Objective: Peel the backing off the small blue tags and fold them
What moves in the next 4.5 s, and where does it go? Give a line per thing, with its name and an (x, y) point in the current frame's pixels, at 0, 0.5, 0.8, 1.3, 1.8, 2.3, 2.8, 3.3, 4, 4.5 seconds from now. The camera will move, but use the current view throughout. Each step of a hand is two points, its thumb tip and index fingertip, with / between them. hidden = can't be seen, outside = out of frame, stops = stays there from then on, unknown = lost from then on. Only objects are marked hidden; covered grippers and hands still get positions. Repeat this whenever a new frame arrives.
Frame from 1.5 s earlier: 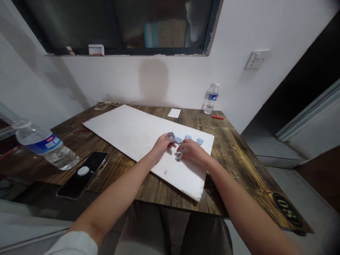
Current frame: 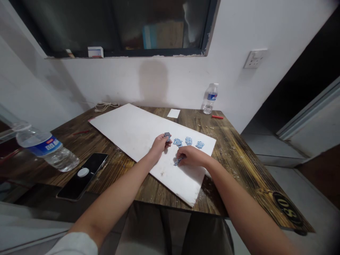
small blue tag: (177, 160) (178, 145) hidden hidden hidden hidden hidden hidden hidden hidden
small blue tag: (178, 142) (178, 142) (178, 142) (178, 142) (175, 144) (181, 141) (183, 145) stops
small blue tag: (189, 141) (189, 141) (189, 141) (189, 141) (189, 141) (189, 141) (189, 141) (189, 141) (198, 176) (190, 169)
left hand: (170, 137)/(171, 136) (180, 140)/(182, 148) (179, 140)/(178, 141) (169, 136)/(171, 136) (169, 136)/(170, 136) (168, 135)/(168, 136) (169, 135)/(169, 136) (169, 135)/(169, 136) (170, 140)/(168, 130) (172, 133)/(170, 134)
right hand: (180, 164)/(178, 160) (178, 145)/(177, 149) (180, 142)/(176, 142) (176, 153)/(177, 142) (182, 148)/(175, 147) (191, 132)/(188, 130) (197, 149)/(197, 141) (188, 139)/(189, 138) (199, 174)/(187, 159) (190, 168)/(184, 161)

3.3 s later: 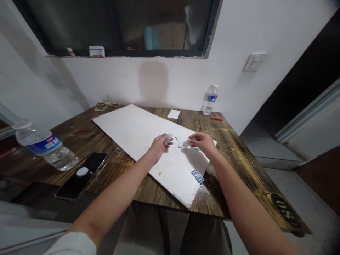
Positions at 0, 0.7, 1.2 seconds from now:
small blue tag: (198, 176) (198, 177) (190, 169)
right hand: (188, 140)/(189, 139) (199, 175)/(186, 159) (189, 169)/(183, 161)

